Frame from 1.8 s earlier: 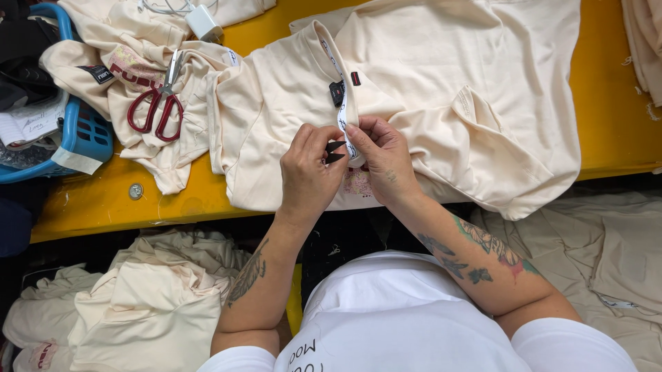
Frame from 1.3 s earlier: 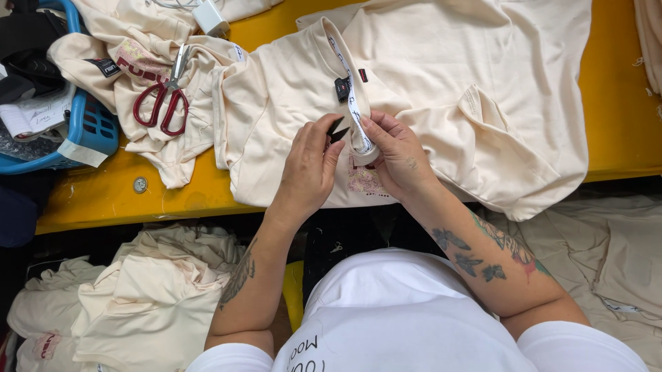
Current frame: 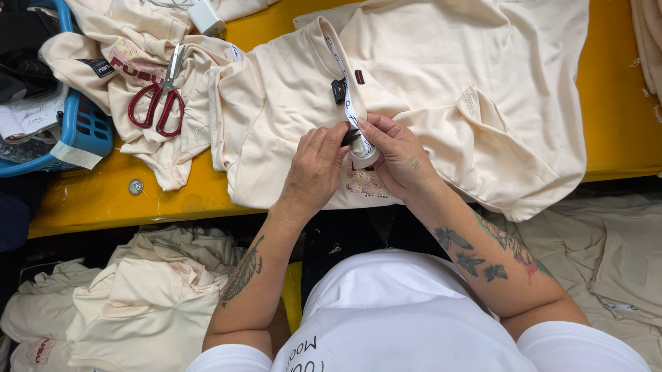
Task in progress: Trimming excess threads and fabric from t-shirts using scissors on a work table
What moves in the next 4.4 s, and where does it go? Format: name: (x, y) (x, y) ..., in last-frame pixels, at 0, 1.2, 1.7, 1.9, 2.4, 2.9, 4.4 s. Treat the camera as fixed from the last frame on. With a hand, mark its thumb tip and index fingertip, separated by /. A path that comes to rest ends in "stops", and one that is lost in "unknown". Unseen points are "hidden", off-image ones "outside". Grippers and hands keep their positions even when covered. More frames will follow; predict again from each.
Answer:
pink thread snips: (341, 142) (312, 155) (326, 155) (327, 152) (344, 144) (347, 143) (341, 140)
left hand: (347, 144)/(351, 120) (339, 146)/(340, 141) (345, 141)/(347, 138) (347, 147)/(347, 141) (350, 150)/(350, 126) (351, 145)/(353, 125) (343, 142)/(347, 114)

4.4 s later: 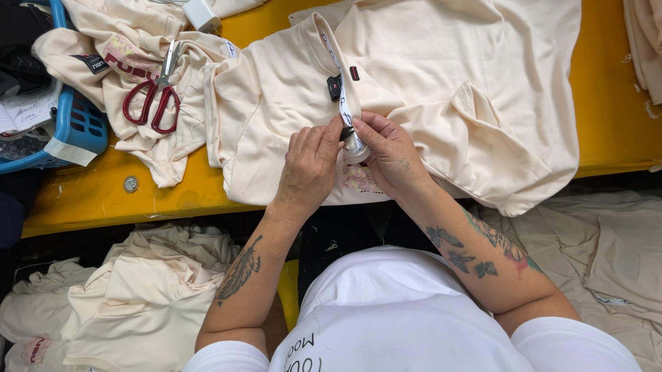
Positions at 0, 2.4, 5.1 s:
cream FUBU t-shirt: (414, 103) (363, 75) (391, 193)
pink thread snips: (339, 137) (171, 104) (200, 158)
left hand: (341, 139)/(345, 111) (202, 96)/(200, 91) (224, 144)/(228, 146)
right hand: (355, 124)/(349, 119) (572, 45)/(560, 17) (535, 107)/(546, 113)

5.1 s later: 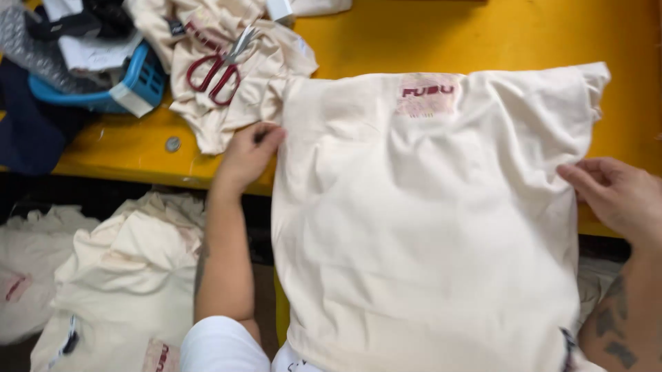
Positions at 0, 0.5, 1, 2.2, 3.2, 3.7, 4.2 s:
cream FUBU t-shirt: (429, 212) (346, 182) outside hidden hidden (175, 208) (175, 208)
cream FUBU t-shirt: (595, 289) (595, 289) (595, 289) (595, 289) outside (390, 212) (456, 77)
pink thread snips: (259, 137) (137, 225) outside (327, 64) stops
left hand: (280, 130)/(281, 133) (114, 185)/(121, 185) outside unknown

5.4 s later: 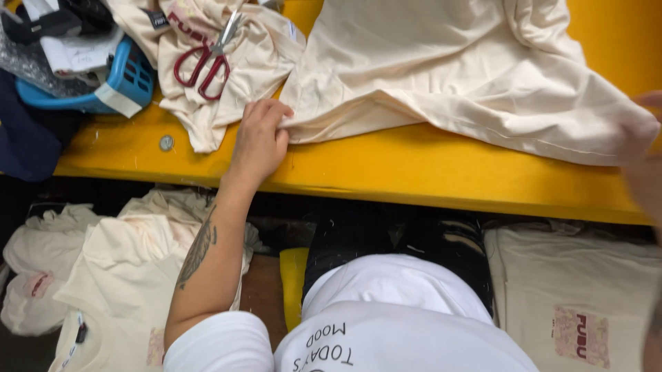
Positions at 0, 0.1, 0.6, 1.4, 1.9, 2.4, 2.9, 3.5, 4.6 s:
cream FUBU t-shirt: (455, 72) (448, 74) (456, 73) (478, 83) (477, 85) (478, 89) (480, 89) (492, 86) (496, 81)
pink thread snips: (323, 74) (323, 74) (323, 74) (323, 74) (325, 66) (309, 31) (266, 3) stops
red-handled scissors: (212, 55) (212, 55) (212, 55) (212, 55) (212, 55) (212, 55) (201, 60) (373, 123) (397, 122)
left hand: (275, 132)/(289, 117) (277, 121)/(285, 111) (357, 140)/(348, 122) (348, 159)/(336, 158) (326, 69)/(323, 58) (297, 35)/(308, 31) (203, 76)/(187, 70) (345, 138)/(363, 105) (371, 140)/(388, 108)
right hand: (636, 115)/(637, 106) (493, 142)/(517, 104) (406, 95)/(410, 99) (512, 112)/(495, 125) (446, 152)/(454, 150) (492, 154)/(467, 141) (481, 127)/(488, 146) (472, 118)/(471, 116) (452, 121)/(463, 109)

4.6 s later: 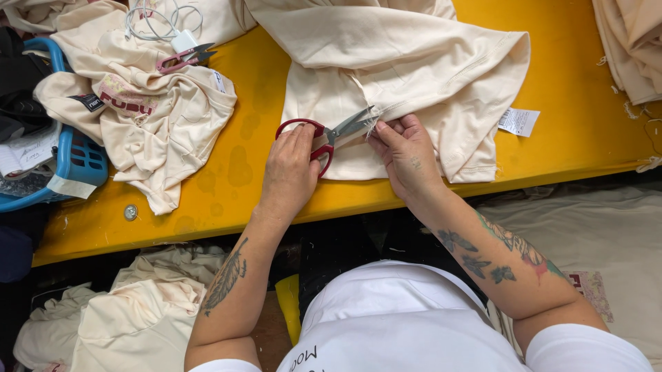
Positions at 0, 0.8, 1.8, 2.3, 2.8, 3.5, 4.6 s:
red-handled scissors: (326, 137) (310, 141) (321, 134) (317, 135) (329, 134) (323, 138) (337, 141)
left hand: (311, 158)/(315, 127) (293, 161)/(296, 127) (308, 152)/(308, 120) (302, 158)/(304, 124) (311, 154)/(317, 126) (306, 160)/(312, 128) (332, 157)/(328, 139)

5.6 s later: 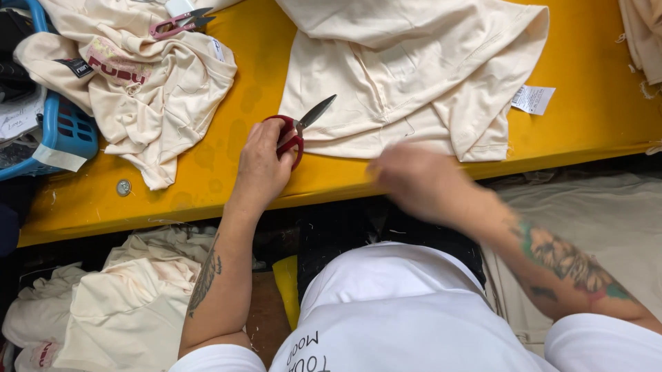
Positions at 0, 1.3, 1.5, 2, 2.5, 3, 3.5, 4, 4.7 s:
cream FUBU t-shirt: (414, 67) (411, 63) (411, 63) (417, 60) (416, 62) (408, 61) (356, 62) (346, 71) (352, 72)
red-handled scissors: (297, 127) (316, 111) (316, 114) (320, 113) (247, 79) (215, 98) stops
left hand: (289, 149)/(286, 129) (308, 129)/(304, 113) (301, 133)/(305, 112) (304, 126)/(302, 121) (251, 91)/(241, 87) (347, 154)/(339, 157) (264, 96)/(265, 96) (204, 122)/(198, 119) (270, 137)/(254, 106)
right hand: (379, 179)/(385, 180) (371, 81)/(373, 84) (381, 78)/(381, 77) (380, 79)/(384, 79) (483, 83)/(482, 78) (538, 40)/(544, 48) (420, 103)/(408, 89) (448, 111)/(464, 69) (388, 153)/(378, 138)

